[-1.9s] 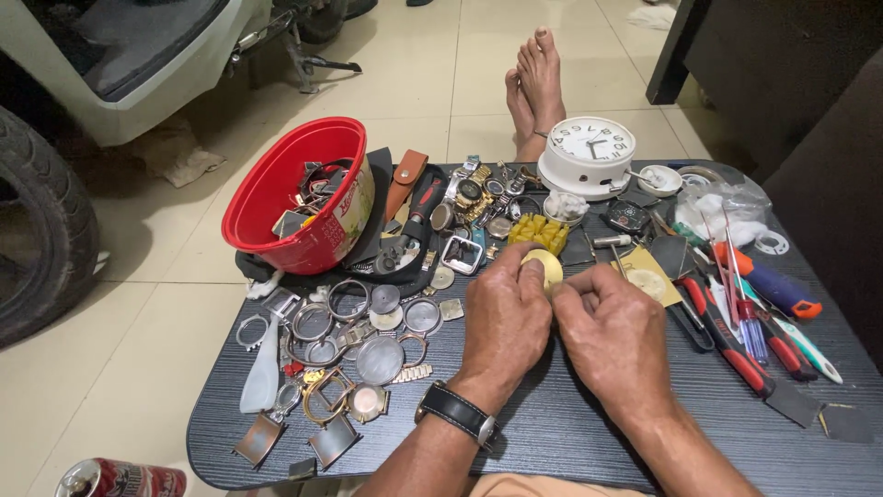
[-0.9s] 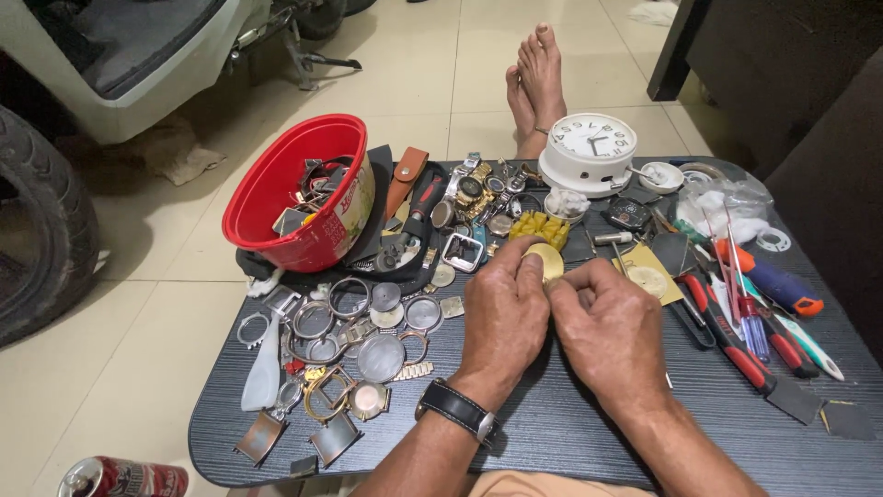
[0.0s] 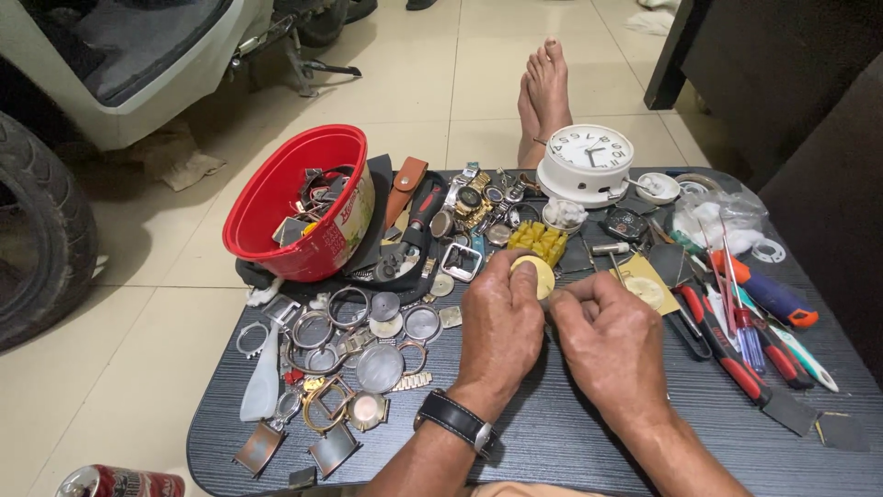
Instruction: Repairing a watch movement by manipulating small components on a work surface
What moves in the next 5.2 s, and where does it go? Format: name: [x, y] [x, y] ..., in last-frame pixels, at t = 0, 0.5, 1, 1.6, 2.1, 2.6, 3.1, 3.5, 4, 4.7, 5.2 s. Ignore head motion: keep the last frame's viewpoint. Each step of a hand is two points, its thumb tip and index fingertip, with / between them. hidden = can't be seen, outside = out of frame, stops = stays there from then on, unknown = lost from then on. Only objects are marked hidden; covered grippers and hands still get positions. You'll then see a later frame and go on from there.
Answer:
small folded grey sandpaper piece: [548, 305] [545, 307] [546, 306] [547, 306] [551, 307] [554, 309] [557, 311] [555, 306] [559, 310] [556, 322] [552, 317]
left hand: [526, 271]/[531, 257] [525, 272]/[534, 261] [528, 274]/[537, 265] [526, 269]/[533, 256] [533, 274]/[541, 264] [536, 280]/[544, 270] [552, 281]/[536, 256] [543, 273]/[539, 288] [534, 267]/[535, 307] [535, 272]/[534, 295] [524, 267]/[528, 271]
right hand: [562, 302]/[563, 314] [559, 306]/[561, 320] [560, 306]/[564, 320] [563, 302]/[564, 316] [566, 299]/[567, 311] [565, 298]/[566, 312] [568, 296]/[563, 293] [569, 302]/[565, 302] [575, 306]/[575, 317] [574, 306]/[573, 320] [564, 314]/[563, 327]

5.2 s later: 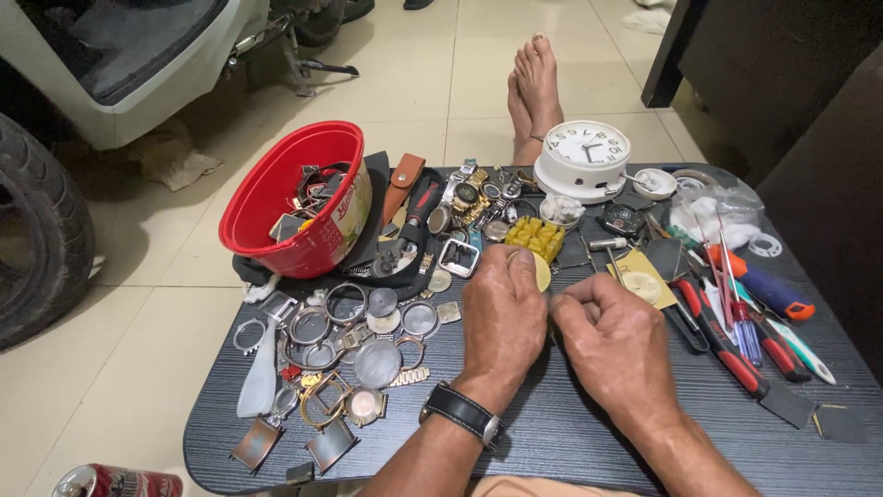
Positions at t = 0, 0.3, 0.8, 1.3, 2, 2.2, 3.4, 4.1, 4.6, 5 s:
left hand: [523, 259]/[527, 263] [523, 258]/[527, 264] [530, 259]/[535, 268] [535, 265]/[536, 274] [533, 263]/[538, 273] [528, 260]/[539, 282] [531, 262]/[536, 267] stops

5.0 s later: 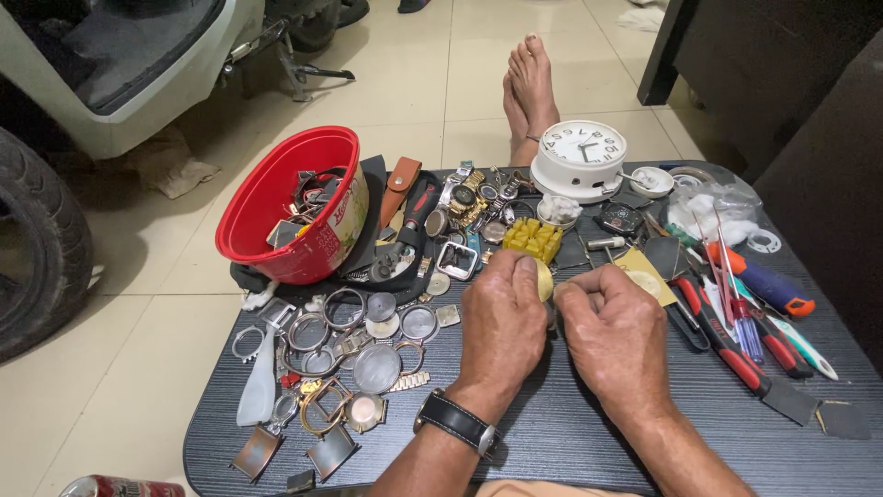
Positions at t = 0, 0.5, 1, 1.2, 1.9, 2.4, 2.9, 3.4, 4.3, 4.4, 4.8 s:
left hand: [529, 265]/[533, 269] [525, 263]/[532, 268] [524, 263]/[530, 267] [527, 263]/[536, 272] [526, 263]/[535, 269] [527, 263]/[533, 273] [529, 255]/[534, 290] [529, 260]/[533, 286] [533, 263]/[533, 282] [533, 262]/[535, 287] [538, 268]/[537, 295]

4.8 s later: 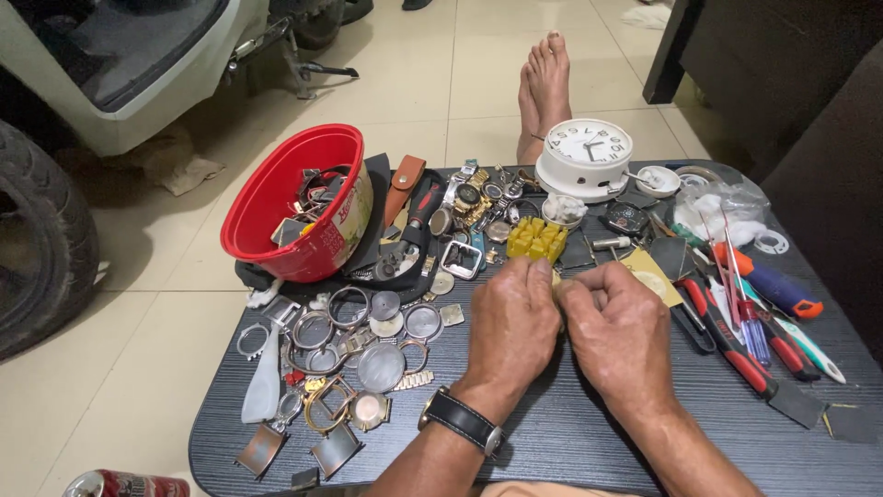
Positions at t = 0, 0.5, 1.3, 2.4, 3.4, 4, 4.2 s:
left hand: [542, 267]/[541, 294] [531, 261]/[534, 284] [531, 254]/[532, 287] [525, 258]/[531, 267] [523, 255]/[530, 278] [528, 258]/[533, 289] [528, 259]/[536, 275]
right hand: [566, 290]/[568, 302] [568, 299]/[570, 311] [565, 300]/[567, 309] [560, 303]/[560, 314] [557, 306]/[553, 316] [561, 292]/[561, 301] [567, 295]/[566, 303]

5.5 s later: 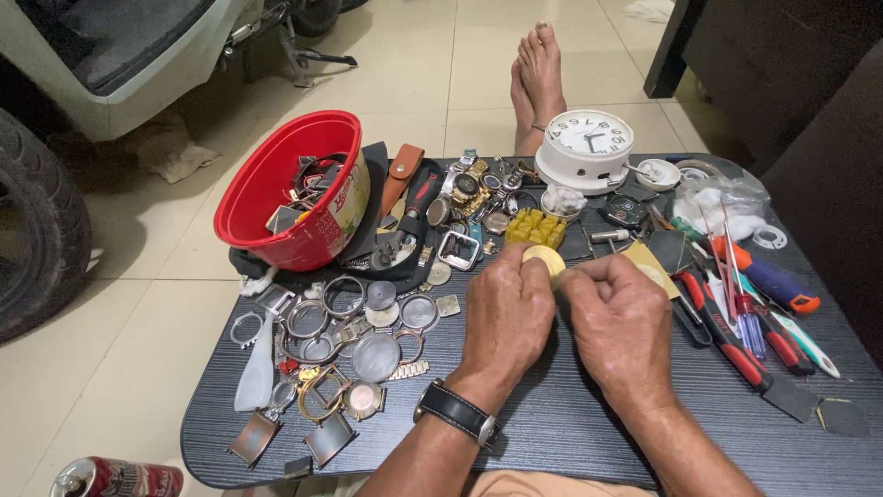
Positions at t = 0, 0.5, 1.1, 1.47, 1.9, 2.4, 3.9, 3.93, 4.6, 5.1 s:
left hand: [531, 261]/[544, 260] [534, 265]/[554, 266] [532, 269]/[539, 266] [534, 267]/[540, 274] [532, 267]/[546, 270] [534, 260]/[543, 277] [538, 269]/[541, 290] [539, 269]/[544, 288] [541, 268]/[542, 289] [551, 262]/[551, 284]
right hand: [567, 282]/[564, 282] [562, 283]/[557, 286] [568, 278]/[570, 288] [566, 281]/[569, 293] [562, 284]/[559, 286] [570, 289]/[563, 289] [565, 288]/[566, 300] [566, 286]/[566, 295] [572, 278]/[572, 289] [571, 283]/[574, 299]

